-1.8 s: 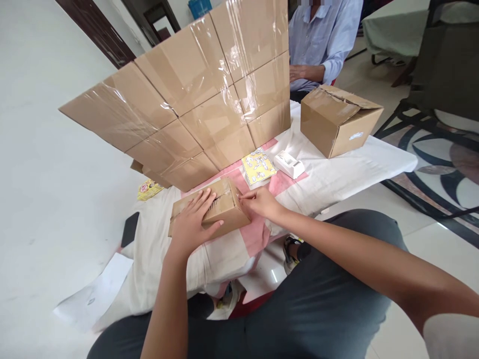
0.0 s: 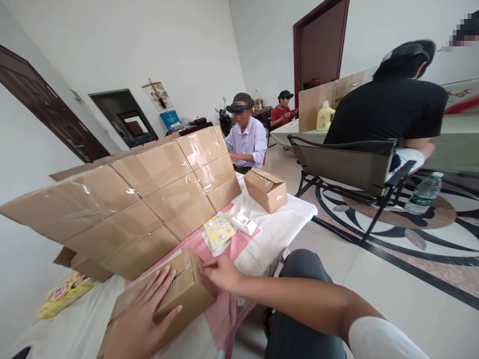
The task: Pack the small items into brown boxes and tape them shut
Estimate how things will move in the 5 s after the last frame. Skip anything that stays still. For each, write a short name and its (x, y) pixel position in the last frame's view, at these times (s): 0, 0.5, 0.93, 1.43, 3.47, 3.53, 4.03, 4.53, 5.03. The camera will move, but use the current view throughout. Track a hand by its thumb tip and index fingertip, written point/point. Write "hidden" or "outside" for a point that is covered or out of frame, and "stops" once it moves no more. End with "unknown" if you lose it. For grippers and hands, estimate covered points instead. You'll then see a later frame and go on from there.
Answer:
brown cardboard box with taped seam: (165, 302) (163, 305) (169, 250) (308, 214) (267, 189) stops
brown cardboard box with torn patch: (81, 264) (81, 264) (81, 264) (81, 264) (36, 274) (7, 296) (104, 313) (147, 285) (149, 295)
yellow snack box: (67, 294) (67, 294) (67, 294) (67, 294) outside outside outside (137, 337) outside
left hand: (176, 307)/(173, 271) (174, 312)/(173, 276) (145, 322)/(130, 303) (143, 350)/(141, 323) (7, 310)/outside outside (72, 341)/(105, 350) (120, 341)/(115, 332) outside/(131, 353)

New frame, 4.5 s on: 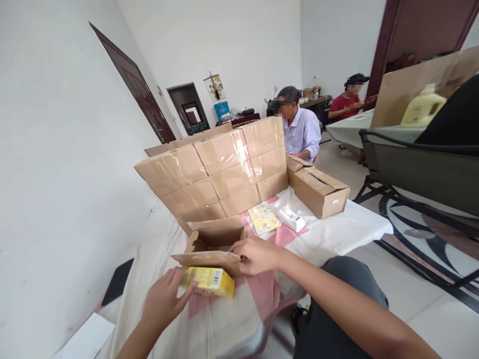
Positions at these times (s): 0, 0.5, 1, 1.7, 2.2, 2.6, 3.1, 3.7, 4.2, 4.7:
brown cardboard box with torn patch: (214, 246) (214, 255) (205, 245) (208, 266) (207, 275) (198, 288) (199, 286) (209, 296) (206, 289) (212, 285)
yellow snack box: (210, 281) (210, 305) outside (195, 269) (189, 273) (212, 284) (213, 298) (213, 298) hidden hidden
left hand: (191, 279)/(187, 271) (189, 309)/(200, 291) (118, 346)/(128, 301) (178, 269)/(179, 257) (176, 268)/(179, 257) (203, 283)/(202, 279) (198, 270)/(201, 269) (200, 296)/(202, 292) (176, 284)/(170, 264) (180, 298)/(191, 282)
right hand: (240, 265)/(242, 267) (248, 267)/(244, 268) (242, 264)/(227, 262) (240, 278)/(224, 273) (243, 273)/(227, 269) (245, 259)/(239, 252) (243, 271)/(218, 257) (252, 272)/(229, 274) (235, 282)/(222, 257) (233, 260)/(228, 238)

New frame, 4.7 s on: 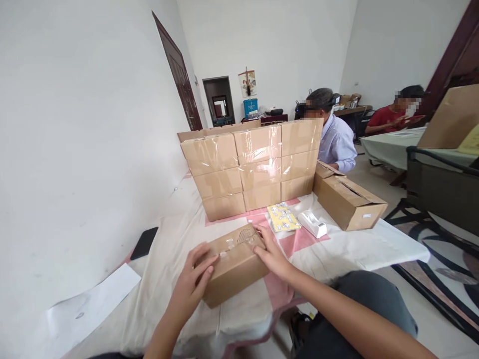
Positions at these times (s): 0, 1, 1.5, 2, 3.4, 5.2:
left hand: (207, 266)/(215, 256) (224, 268)/(229, 250) (225, 268)/(231, 250) stops
right hand: (255, 247)/(252, 225) (318, 220)/(318, 219) (315, 219)/(318, 221) (313, 220)/(317, 223) (315, 219)/(319, 222) (314, 220)/(323, 227)

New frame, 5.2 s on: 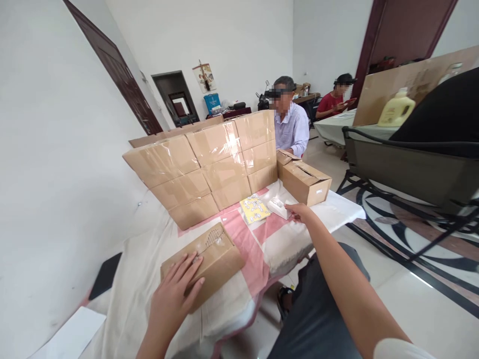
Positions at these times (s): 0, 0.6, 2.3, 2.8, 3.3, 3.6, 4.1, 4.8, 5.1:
left hand: (200, 276)/(201, 257) (201, 279)/(202, 254) (201, 277)/(202, 256) (201, 278)/(201, 258) (201, 278)/(202, 257) (200, 278)/(202, 256) (201, 276)/(202, 257) (184, 284)/(182, 273) (156, 302)/(158, 305)

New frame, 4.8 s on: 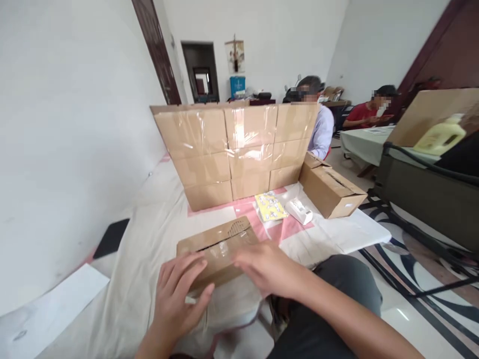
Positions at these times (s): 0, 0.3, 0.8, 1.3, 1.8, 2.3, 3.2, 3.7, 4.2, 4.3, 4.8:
brown cardboard box with torn patch: (219, 251) (219, 251) (216, 256) (214, 253) (214, 253) (214, 253) (214, 253) (211, 256) (209, 257) stops
small white label sticker: hidden hidden hidden hidden hidden hidden hidden hidden (265, 208) (266, 210) (259, 229)
piece of clear tape: hidden (184, 298) (180, 275) (183, 250) stops
left hand: (205, 273)/(207, 262) (182, 291)/(186, 296) (171, 286)/(178, 296) (187, 258)/(193, 237) (181, 252)/(191, 231) (187, 253)/(193, 229) (189, 243)/(189, 236) (190, 246)/(189, 238) (185, 246)/(185, 239) (186, 248)/(185, 239) (184, 247)/(181, 238)
right hand: (239, 263)/(233, 271) (207, 297)/(192, 302) (222, 244)/(228, 228) (214, 252)/(210, 237) (215, 251)/(211, 236) (214, 250)/(211, 238) (276, 196)/(270, 196) (274, 200)/(270, 202) (266, 209)/(262, 203) (266, 211)/(261, 205) (263, 229)/(251, 217)

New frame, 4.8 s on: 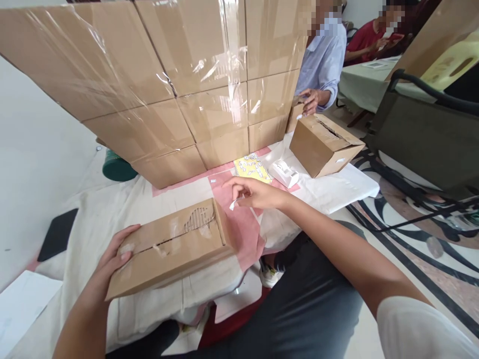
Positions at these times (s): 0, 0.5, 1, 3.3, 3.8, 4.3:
brown cardboard box with torn patch: (172, 247) (174, 248) (175, 249) (163, 265) (372, 193) (339, 159)
small white label sticker: (233, 204) (230, 219) (228, 221) hidden hidden hidden
right hand: (237, 204)/(221, 191) (228, 225)/(208, 200) (228, 218)/(218, 204) (221, 295)/(204, 213) (383, 261)/outside (357, 196)/(401, 174)

